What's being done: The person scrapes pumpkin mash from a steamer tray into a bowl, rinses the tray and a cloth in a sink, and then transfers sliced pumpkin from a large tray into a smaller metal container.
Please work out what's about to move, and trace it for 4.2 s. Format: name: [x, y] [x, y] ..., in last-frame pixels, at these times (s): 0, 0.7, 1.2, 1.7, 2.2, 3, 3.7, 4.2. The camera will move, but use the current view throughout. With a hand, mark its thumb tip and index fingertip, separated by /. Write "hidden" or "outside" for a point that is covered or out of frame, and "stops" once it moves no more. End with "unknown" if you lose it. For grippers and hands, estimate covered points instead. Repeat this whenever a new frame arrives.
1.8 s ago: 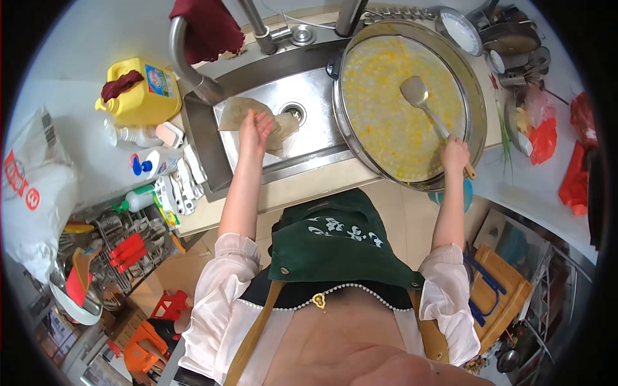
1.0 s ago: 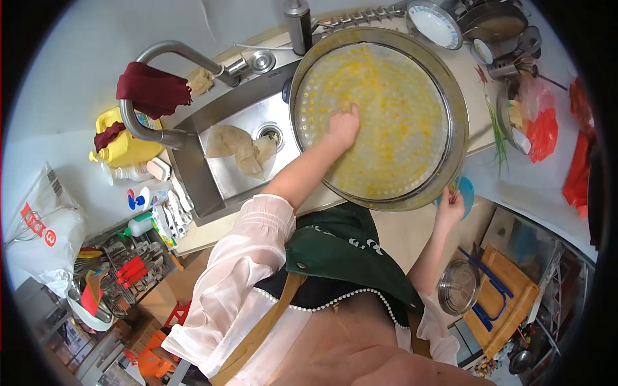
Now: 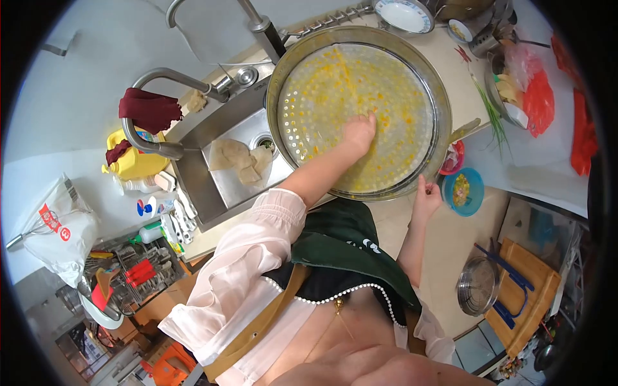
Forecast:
yellow-stained steamer cloth: [355, 116] [356, 113] [356, 114] [357, 113] [352, 117] [342, 91] [186, 168] [257, 162]
steel faucet handle: [225, 83] [225, 83] [225, 83] [225, 83] [225, 83] [225, 83] [225, 83] [212, 84]
left hand: [363, 133]/[368, 113] [368, 135]/[371, 120] [363, 129]/[364, 122] [351, 115]/[345, 94] [360, 134]/[360, 124] [334, 78]/[334, 80] [136, 149]/[135, 143] [223, 101]/[211, 94]

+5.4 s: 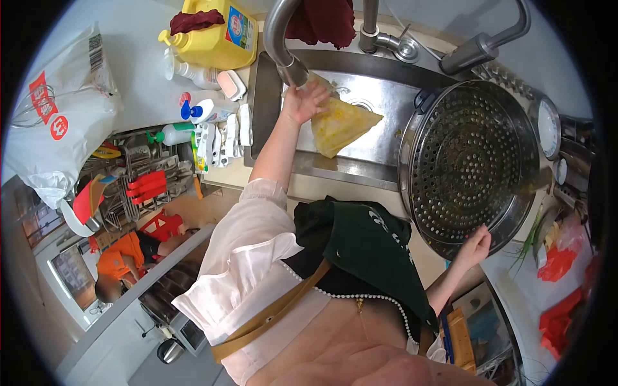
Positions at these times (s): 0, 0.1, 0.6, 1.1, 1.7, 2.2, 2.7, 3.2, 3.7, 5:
metal spatula with wooden handle: [502, 208] [488, 201] [419, 140] [335, 127] [323, 128] [331, 137] [346, 121] [330, 116] [320, 107] [336, 119]
left hand: [297, 80]/[318, 82] [295, 85]/[317, 86] [318, 68]/[328, 76] [304, 105]/[300, 99] [295, 103]/[296, 102] [304, 100]/[305, 99] [316, 74]/[321, 76] [296, 83]/[303, 78] [299, 85]/[310, 86] [326, 82]/[328, 73]
right hand: [484, 227]/[475, 232] [473, 220]/[466, 225] [413, 186]/[417, 172] [339, 152]/[342, 133] [329, 148]/[331, 130] [336, 163]/[340, 144] [357, 157]/[358, 137] [344, 143]/[347, 123] [326, 123]/[329, 109] [350, 151]/[352, 138]

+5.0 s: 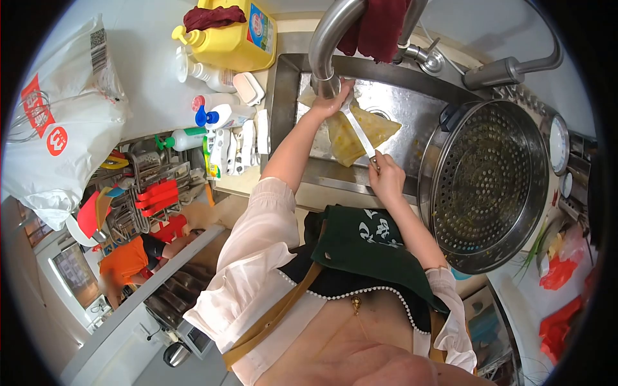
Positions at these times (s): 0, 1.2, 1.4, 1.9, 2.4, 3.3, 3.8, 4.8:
metal spatula with wooden handle: [359, 132] [383, 159] [399, 167] [413, 189] [419, 197] [488, 264] [489, 280] [516, 243]
perforated steel steamer tray: [486, 184] [486, 184] [486, 184] [486, 184] [486, 184] [486, 184] [486, 184] [495, 206]
steel faucet handle: [417, 53] [417, 53] [417, 53] [417, 53] [417, 53] [425, 55] [432, 54] [422, 72]
left hand: [347, 91]/[348, 81] [339, 92]/[340, 88] [345, 76]/[348, 70] [331, 89]/[333, 87] [314, 88]/[315, 86] [434, 77]/[444, 66] [450, 69]/[439, 41] [441, 211]/[439, 192]
right hand: [373, 166]/[376, 153] [399, 198]/[403, 184] [408, 213]/[416, 199] [414, 231]/[423, 219] [417, 239]/[427, 228] [466, 278]/[471, 272] [463, 294]/[474, 289] [500, 261]/[504, 265]

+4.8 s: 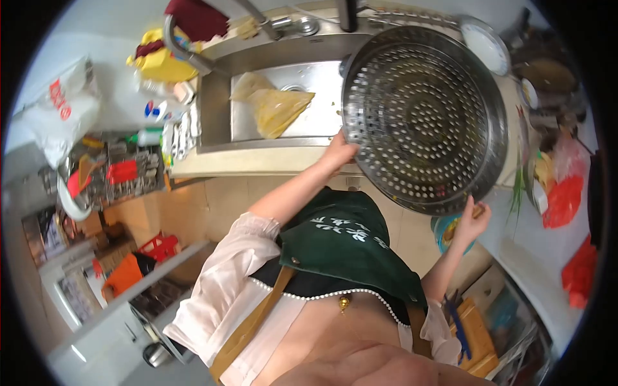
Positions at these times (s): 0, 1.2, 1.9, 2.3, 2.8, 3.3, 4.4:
perforated steel steamer tray: [424, 120] [300, 159] stops
rectangular steel pan: hidden hidden [76, 192] [76, 192] [76, 192] [69, 193] [96, 245]
rectangular steel pan: hidden hidden [73, 183] [73, 183] [70, 188] [65, 186] [70, 226]
left hand: [360, 146]/[357, 130] [190, 275]/[186, 273] [99, 238]/[99, 238] [81, 208]/[79, 206] [80, 207]/[79, 205] [68, 207]/[68, 204] [100, 259]/[99, 258]
right hand: [472, 197]/[480, 202] [239, 142]/[241, 125] [126, 232]/[122, 230] [72, 223]/[63, 223] [67, 208]/[58, 203] [59, 203]/[54, 197] [91, 239]/[87, 236]

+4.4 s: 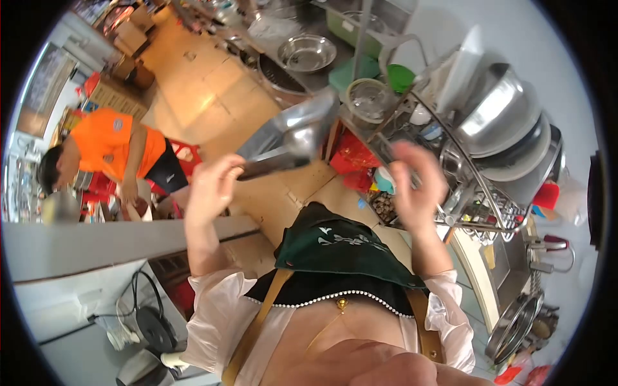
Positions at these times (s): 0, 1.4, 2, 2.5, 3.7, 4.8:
rectangular steel pan: [288, 137] [341, 208] [275, 121] [277, 108] [324, 184] [505, 315]
large steamer tray of sliced pumpkin: [283, 82] [277, 84] [251, 104] [250, 111] [300, 221] [473, 320]
left hand: [238, 169]/[241, 165] [263, 97]/[264, 98] [211, 138]/[212, 136] [212, 151]/[212, 148] [284, 293]/[282, 288] [430, 352]/[431, 348]
right hand: [394, 165]/[405, 146] [340, 231]/[337, 235] [302, 118]/[301, 121] [300, 105]/[302, 110] [360, 184]/[360, 185] [509, 337]/[506, 334]

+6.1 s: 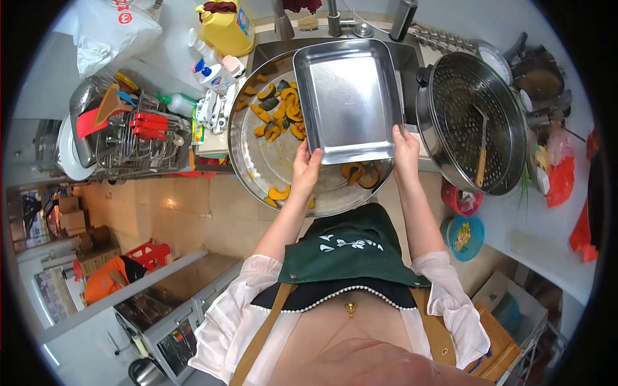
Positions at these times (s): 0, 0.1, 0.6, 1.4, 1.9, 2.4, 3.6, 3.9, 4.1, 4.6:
metal spatula with wooden handle: [484, 143] [484, 143] [485, 139] [472, 84] [339, 159] [316, 206] [312, 157] [331, 152] [322, 139] [344, 131]
rectangular steel pan: [348, 100] [348, 100] [231, 130] [212, 148] [222, 119] [230, 114] [226, 110] [237, 103] [265, 103] [252, 104]
scoop of pumpkin slices: hidden hidden [311, 128] [311, 128] [311, 128] [311, 128] [314, 120] [330, 105] [315, 92] [284, 117]
left hand: [317, 147]/[313, 138] [325, 141]/[325, 137] [240, 182]/[243, 174] [217, 194]/[223, 188] [222, 161]/[222, 156] [220, 149]/[223, 145] [209, 145]/[215, 138] [215, 131]/[216, 130] [234, 128]/[240, 127] [221, 135]/[235, 131]
right hand: [395, 127]/[387, 128] [394, 125]/[388, 125] [475, 159]/[485, 148] [479, 127]/[476, 119] [366, 198]/[361, 189] [326, 234]/[324, 231] [316, 185]/[316, 180] [329, 190]/[334, 173] [323, 189]/[334, 165] [335, 193]/[351, 165]

